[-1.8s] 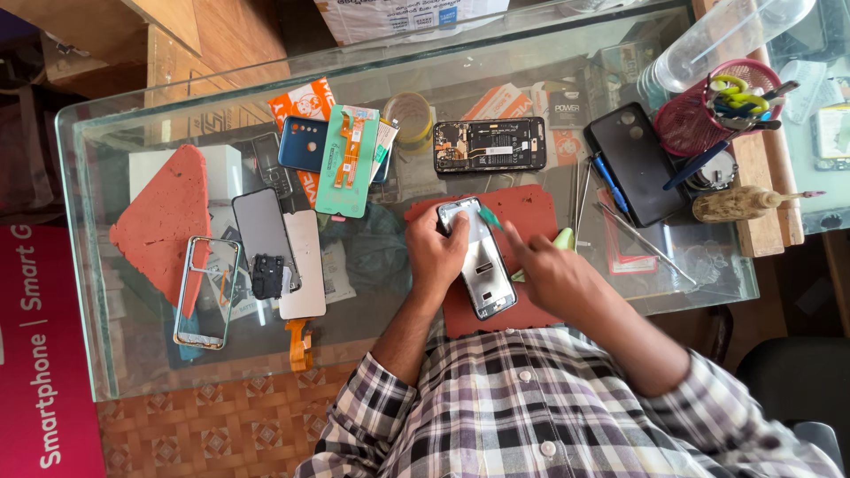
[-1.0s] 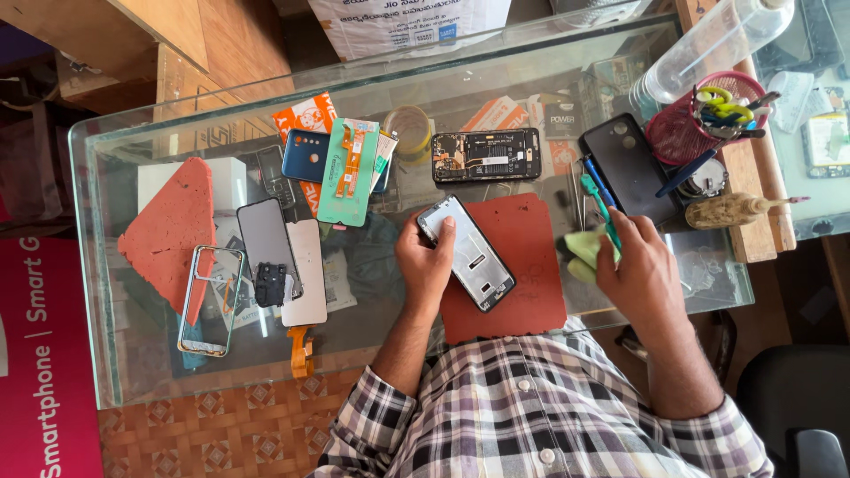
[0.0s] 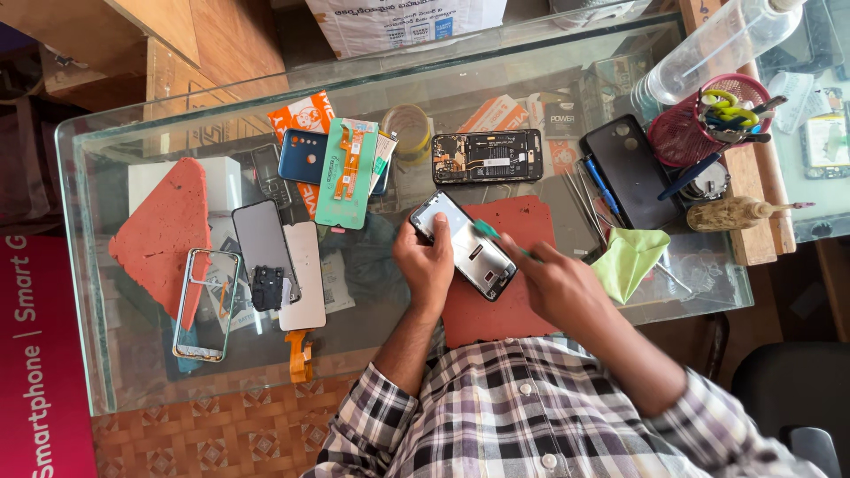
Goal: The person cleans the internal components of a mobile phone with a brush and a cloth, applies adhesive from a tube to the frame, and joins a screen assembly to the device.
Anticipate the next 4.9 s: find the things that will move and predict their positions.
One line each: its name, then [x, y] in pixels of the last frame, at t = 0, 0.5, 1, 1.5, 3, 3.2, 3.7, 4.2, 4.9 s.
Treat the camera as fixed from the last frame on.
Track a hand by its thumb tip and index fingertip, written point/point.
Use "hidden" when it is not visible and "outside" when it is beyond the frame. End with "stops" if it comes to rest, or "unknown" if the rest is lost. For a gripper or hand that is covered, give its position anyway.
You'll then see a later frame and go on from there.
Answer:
silver phone frame with black rim: [464, 246] [462, 251] [465, 250] [466, 253] [468, 258] stops
green toothbrush: [525, 254] [482, 229] [472, 234] [469, 238] [587, 250] [543, 259] stops
thin metal scraping tool: [584, 207] [584, 207] [584, 207] [584, 207] [584, 207] [584, 207] [574, 198] [497, 222] [497, 226]
right hand: [532, 276]/[502, 235] [492, 242]/[461, 205] [485, 246]/[459, 221] [481, 246]/[456, 218] [588, 279]/[576, 238] [575, 241]/[585, 224] [587, 212]/[597, 208] [522, 246]/[492, 206] [516, 247]/[480, 209]

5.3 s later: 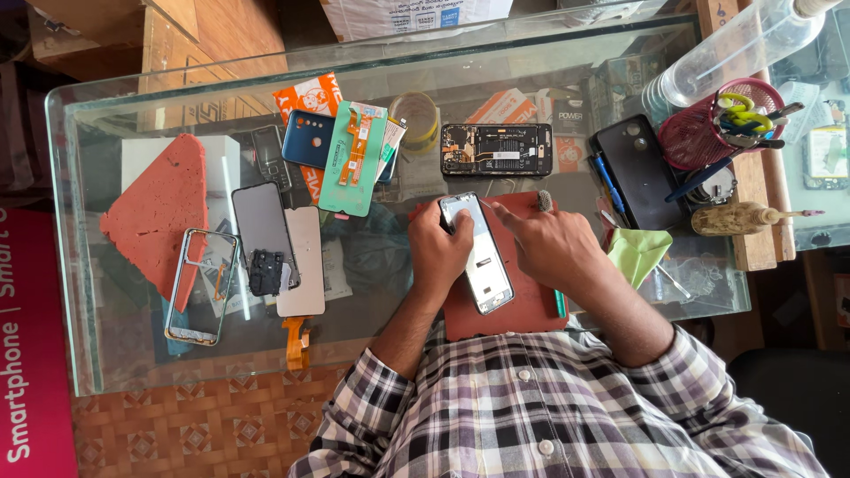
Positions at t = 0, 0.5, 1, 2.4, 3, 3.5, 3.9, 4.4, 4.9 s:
green toothbrush: [554, 255] [554, 255] [554, 255] [554, 255] [554, 255] [554, 255] [554, 255] [554, 255] [541, 235]
thin metal scraping tool: [513, 219] [537, 286] [549, 262] [507, 221] [509, 224] [538, 295] [551, 324] [568, 215] [568, 215]
right hand: [530, 235]/[499, 204] [561, 304]/[524, 270] [544, 272]/[538, 255] [517, 242]/[501, 219] [524, 241]/[510, 224] [556, 308]/[550, 308] [543, 322]/[535, 318] [566, 249]/[575, 231] [537, 250]/[528, 207]

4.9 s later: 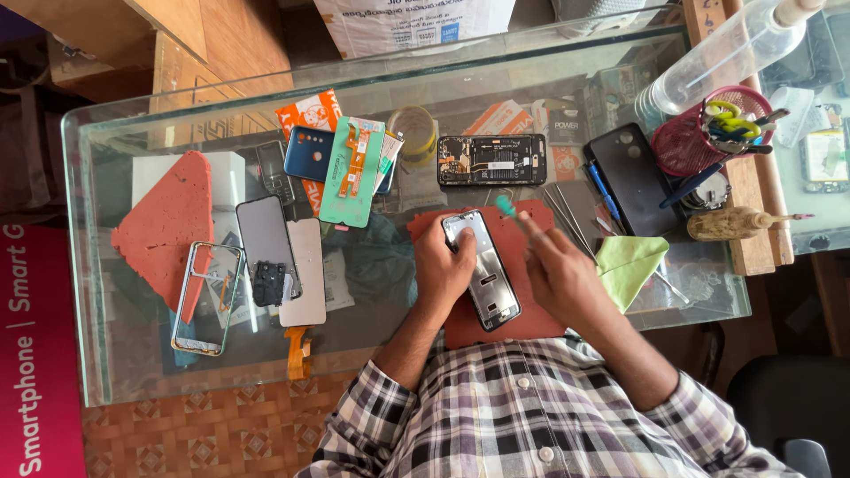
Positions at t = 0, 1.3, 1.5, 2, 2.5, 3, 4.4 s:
green toothbrush: [538, 243] [544, 297] [577, 342] [561, 308] [546, 277] [539, 268] [578, 301]
right hand: [535, 258]/[525, 216] [557, 315]/[528, 270] [583, 362]/[553, 314] [566, 327]/[534, 276] [545, 301]/[523, 248] [535, 293]/[510, 240] [580, 326]/[551, 274]

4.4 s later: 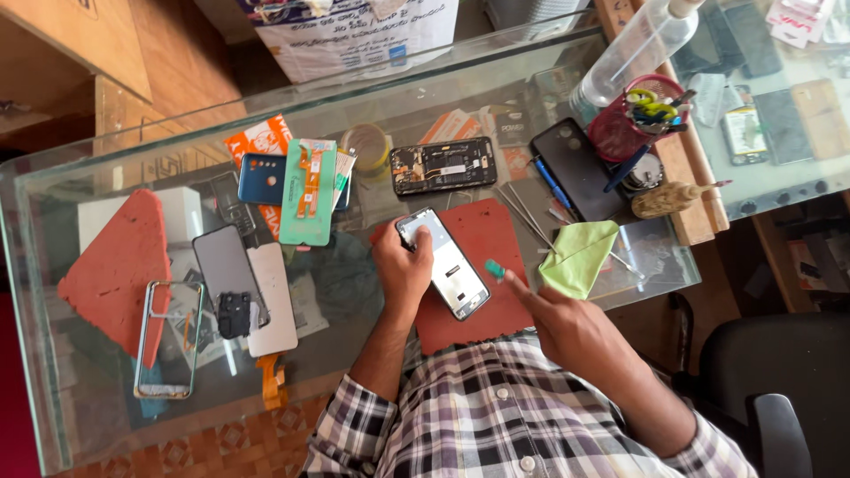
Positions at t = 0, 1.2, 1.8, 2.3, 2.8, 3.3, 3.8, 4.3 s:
green toothbrush: [534, 295] [459, 240] [450, 242] [465, 238] [498, 277] [529, 310] [507, 321] [516, 293]
left hand: [421, 229]/[415, 222] [423, 228]/[416, 228] [423, 231]/[419, 233] [424, 231]/[418, 226] [422, 228]/[416, 223] [417, 228]/[408, 222] [404, 230]/[392, 221] [403, 232]/[392, 221]
right hand: [542, 319]/[509, 272] [459, 257]/[430, 221] [459, 255]/[425, 224] [463, 253]/[437, 218] [500, 289]/[470, 252] [539, 329]/[504, 291] [519, 338]/[487, 294] [514, 317]/[496, 269]

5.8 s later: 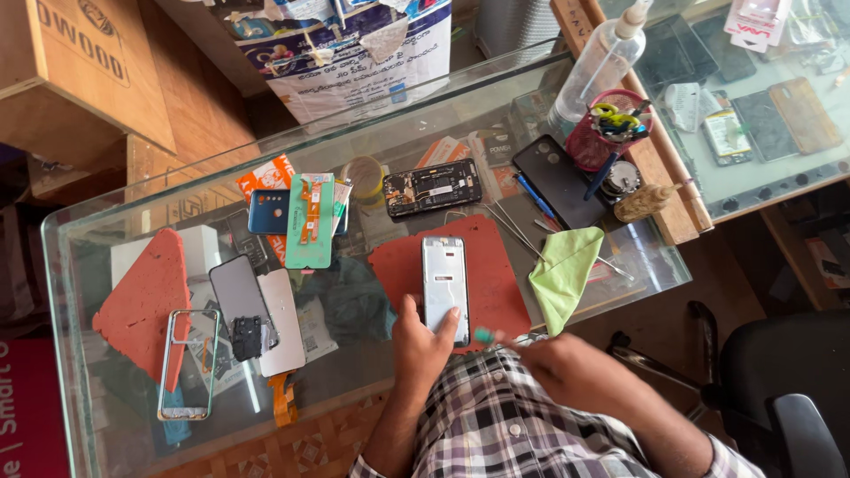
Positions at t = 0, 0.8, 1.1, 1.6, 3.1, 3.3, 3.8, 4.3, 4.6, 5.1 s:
silver phone frame with black rim: [445, 291] [453, 316] [462, 285] stops
green toothbrush: [527, 348] [528, 209] [532, 216] stops
black and white adhesive tube: hidden hidden hidden hidden [644, 130] [643, 132] [643, 128] [663, 95] [597, 133] [443, 256]
left hand: [457, 307]/[433, 302] [424, 290]/[413, 267] [436, 252]/[419, 236] [417, 259]/[395, 241] [427, 256]/[418, 239] [426, 257]/[416, 240] [425, 256]/[417, 239] [427, 259]/[420, 241] [438, 256]/[423, 233] [443, 265]/[449, 259]
right hand: [525, 367]/[515, 363] [539, 239]/[536, 195] [492, 274]/[488, 255] [489, 280]/[483, 261] [666, 124]/[664, 111] [658, 132]/[659, 129] [650, 124]/[642, 113] [694, 87]/[686, 84] [637, 162]/[624, 148] [455, 287]/[461, 237]

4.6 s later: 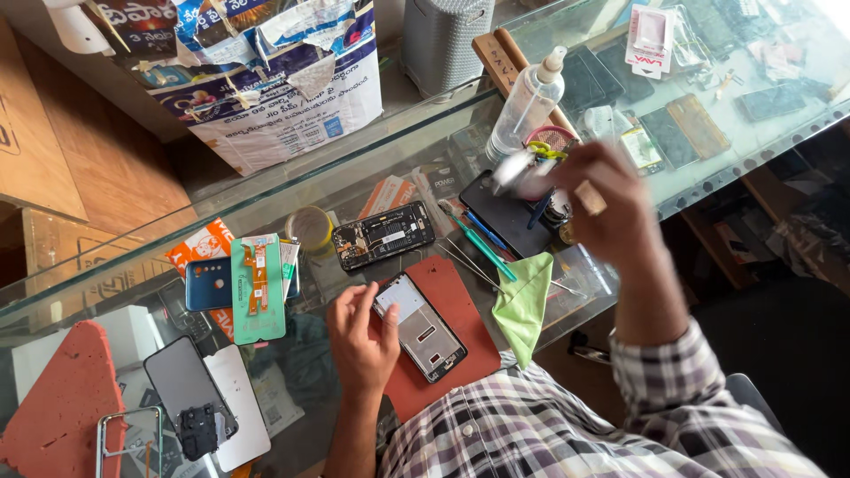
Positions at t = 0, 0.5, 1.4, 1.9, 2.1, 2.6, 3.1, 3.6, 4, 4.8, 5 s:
black and white adhesive tube: [523, 167] [400, 303] [416, 319] [429, 330] [431, 340] [433, 342] [434, 343] [426, 333] [423, 333] [430, 338] [429, 338]
left hand: [395, 305]/[376, 284] [402, 311]/[407, 302] [427, 327]/[412, 299] [417, 323]/[423, 311] [415, 319]/[425, 332] [410, 318]/[428, 325] [420, 321]/[422, 329] [417, 330]/[403, 323] [423, 338]/[416, 333] [405, 334]/[413, 367] [400, 350]/[401, 354]
right hand: [565, 189]/[550, 180] [417, 335]/[414, 283] [431, 320]/[422, 271] [432, 321]/[421, 295] [435, 316]/[423, 297] [436, 322]/[419, 315] [432, 322]/[428, 318] [430, 328]/[426, 324] [435, 336]/[430, 329] [440, 339]/[421, 328] [443, 334]/[422, 321]

